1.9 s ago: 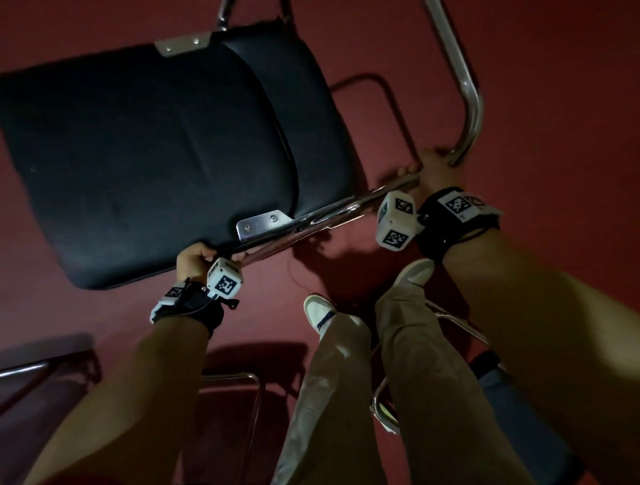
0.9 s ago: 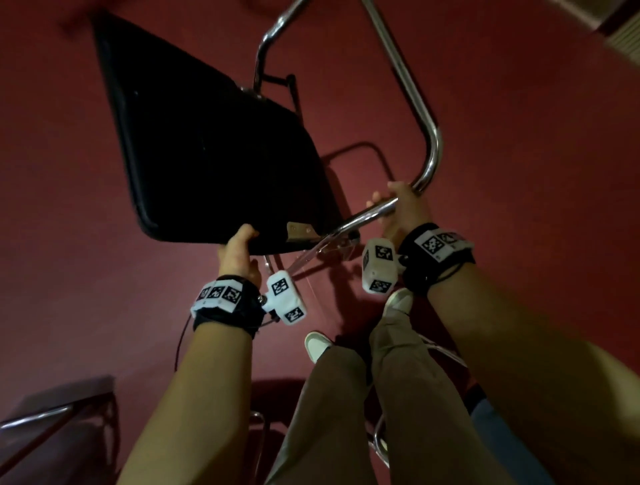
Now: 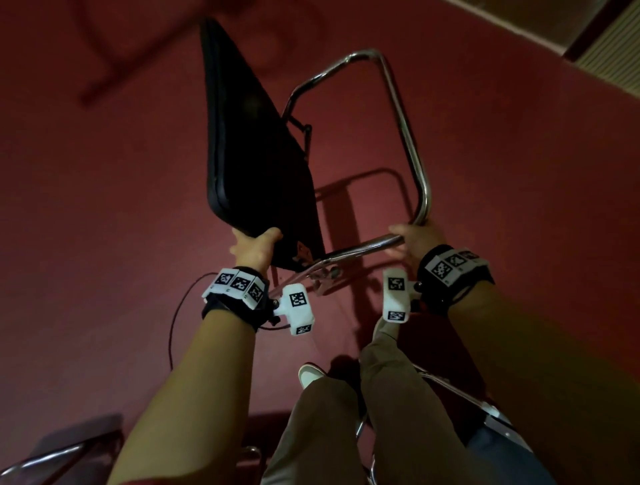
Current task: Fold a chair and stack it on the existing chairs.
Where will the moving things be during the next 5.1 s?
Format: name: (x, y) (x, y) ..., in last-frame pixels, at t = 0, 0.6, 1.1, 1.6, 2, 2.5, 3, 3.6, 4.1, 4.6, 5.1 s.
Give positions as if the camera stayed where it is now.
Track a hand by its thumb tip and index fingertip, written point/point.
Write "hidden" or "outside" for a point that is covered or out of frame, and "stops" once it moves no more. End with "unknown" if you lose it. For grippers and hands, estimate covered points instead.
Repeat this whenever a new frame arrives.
black padded folding chair with chrome frame: (295, 175) (291, 127) (269, 125) (304, 100) (313, 90) (240, 68) (185, 48) (237, 44) (310, 60) (450, 145) (494, 186)
left hand: (281, 229)/(249, 221) (292, 210)/(240, 193) (279, 218)/(241, 208) (294, 193)/(274, 177) (284, 177)/(262, 170) (234, 139)/(258, 162) (173, 108)/(196, 128) (209, 120)/(217, 138) (284, 149)/(293, 157) (416, 233)/(422, 238) (461, 270)/(457, 281)
right hand: (387, 231)/(394, 231) (333, 168)/(340, 181) (315, 123)/(322, 137) (301, 94)/(330, 113) (312, 87)/(342, 121) (239, 73)/(259, 108) (177, 55)/(217, 96) (223, 26)/(261, 71) (303, 44)/(323, 73) (435, 132)/(438, 157) (488, 188)/(510, 201)

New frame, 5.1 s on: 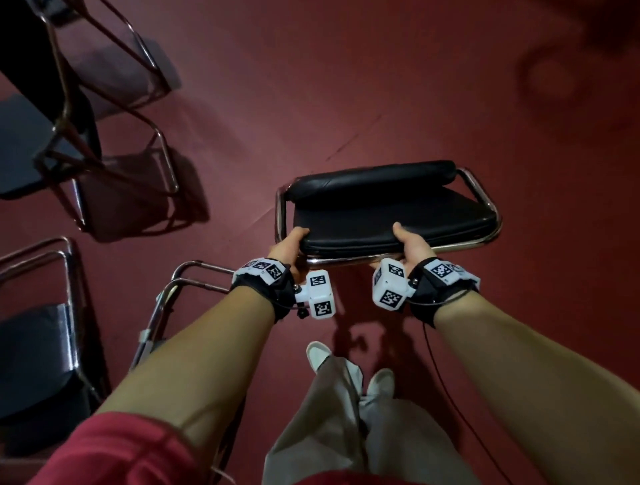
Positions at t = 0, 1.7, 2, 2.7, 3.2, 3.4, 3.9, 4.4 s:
black padded folding chair with chrome frame: (382, 212) (362, 298) (360, 299) (356, 291) (306, 189) stops
left hand: (312, 229)/(309, 243) (295, 355)/(283, 357) (299, 353)/(289, 355) (295, 354)/(285, 359) (267, 331)/(266, 340) (226, 321)/(232, 325) (25, 287)/(54, 278) outside

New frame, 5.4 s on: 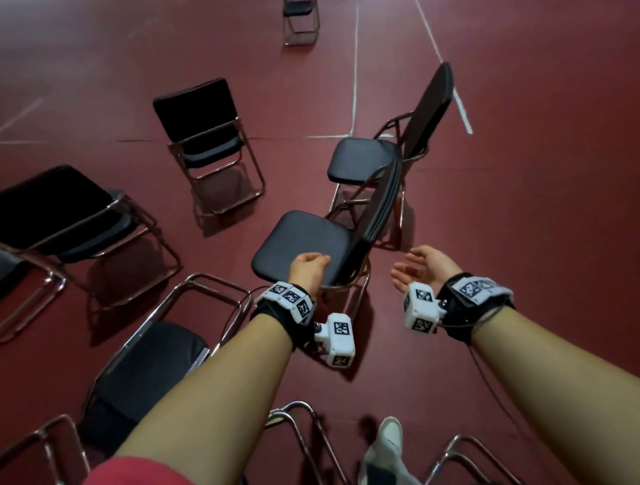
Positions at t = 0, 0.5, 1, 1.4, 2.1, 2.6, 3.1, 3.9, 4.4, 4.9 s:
black padded folding chair with chrome frame: (330, 245) (330, 245) (344, 253) (341, 254) (321, 241) (317, 243) (318, 259) (316, 276) stops
left hand: (330, 257)/(326, 257) (334, 226)/(332, 227) (329, 199)/(329, 201) (335, 201)/(335, 201) (303, 200)/(299, 196) (269, 203)/(267, 200) (237, 212)/(236, 213) (230, 239)/(225, 237) (232, 243)/(227, 242) (246, 261)/(243, 259)
right hand: (408, 249)/(403, 255) (387, 213)/(385, 216) (374, 205)/(378, 214) (371, 211)/(381, 198) (314, 193)/(317, 183) (291, 198)/(297, 192) (268, 228)/(281, 225) (276, 256)/(280, 252) (277, 261)/(280, 255) (277, 265)/(279, 261)

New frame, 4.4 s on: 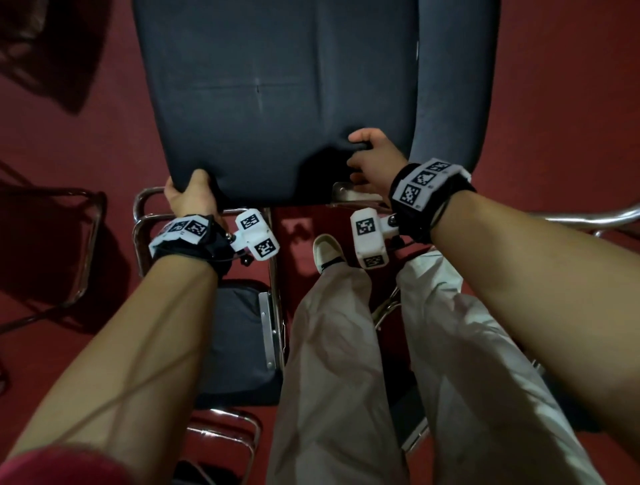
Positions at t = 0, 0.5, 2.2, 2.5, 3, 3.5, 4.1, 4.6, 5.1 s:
black padded folding chair with chrome frame: (340, 105) (358, 104) (392, 99) (418, 89) (508, 10) outside outside outside hidden
left hand: (206, 173)/(184, 167) (277, 201)/(275, 208) (320, 193)/(300, 190) (337, 208)/(341, 204) (401, 162)/(403, 153) (440, 111)/(393, 105) outside/(613, 68) outside/(542, 52) outside/(612, 60)
right hand: (351, 163)/(349, 142) (372, 184)/(370, 172) (590, 185)/(595, 175) (628, 175)/outside outside outside outside outside outside

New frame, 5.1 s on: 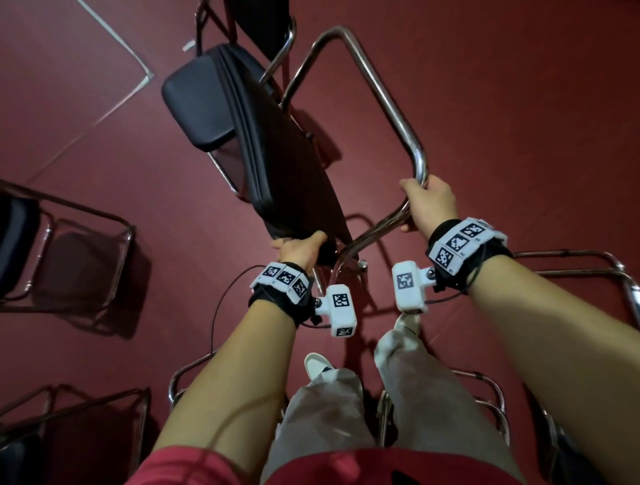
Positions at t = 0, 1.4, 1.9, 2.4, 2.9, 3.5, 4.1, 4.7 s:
black padded folding chair with chrome frame: (305, 165) (335, 143) (358, 138) (342, 144) (301, 145) (249, 150) (250, 139) (319, 176)
left hand: (324, 230)/(286, 243) (352, 228)/(350, 230) (356, 225)/(355, 224) (340, 209)/(353, 247) (292, 199)/(314, 218) (186, 203)/(191, 209) (181, 176)/(203, 184) (329, 212)/(338, 216)
right hand: (402, 183)/(403, 191) (392, 165)/(397, 177) (384, 168)/(429, 172) (344, 176)/(364, 207) (314, 210)/(324, 230) (291, 161)/(248, 116) (300, 133)/(273, 119) (379, 197)/(344, 177)

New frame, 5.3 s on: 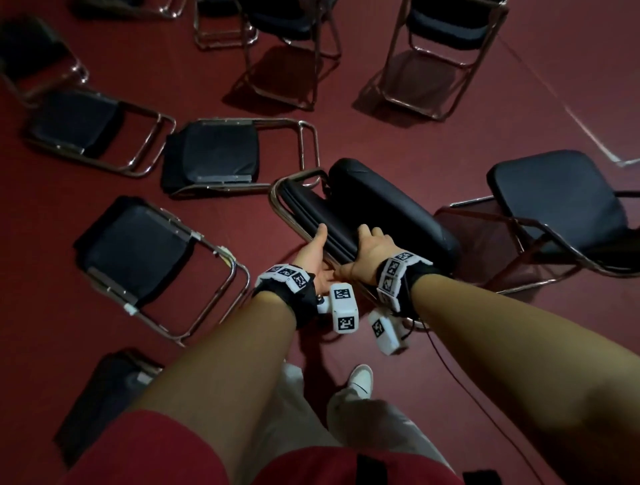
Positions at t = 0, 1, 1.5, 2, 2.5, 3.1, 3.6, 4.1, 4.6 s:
black padded folding chair with chrome frame: (365, 218) (319, 378) (342, 393) (367, 399) (372, 414) (371, 404) (371, 401) (385, 397) (385, 397)
left hand: (332, 222)/(332, 255) (282, 420)/(305, 424) (311, 445)/(341, 455) (343, 438)/(363, 439) (348, 436)/(363, 445) (351, 437)/(359, 444) (355, 444)/(363, 449) (363, 436)/(365, 434) (430, 462)/(418, 443)
right hand: (336, 273)/(361, 236) (308, 458)/(308, 399) (341, 483)/(335, 429) (363, 462)/(358, 429) (372, 453)/(361, 428) (374, 449)/(364, 426) (367, 450)/(364, 423) (395, 442)/(400, 409) outside/(511, 439)

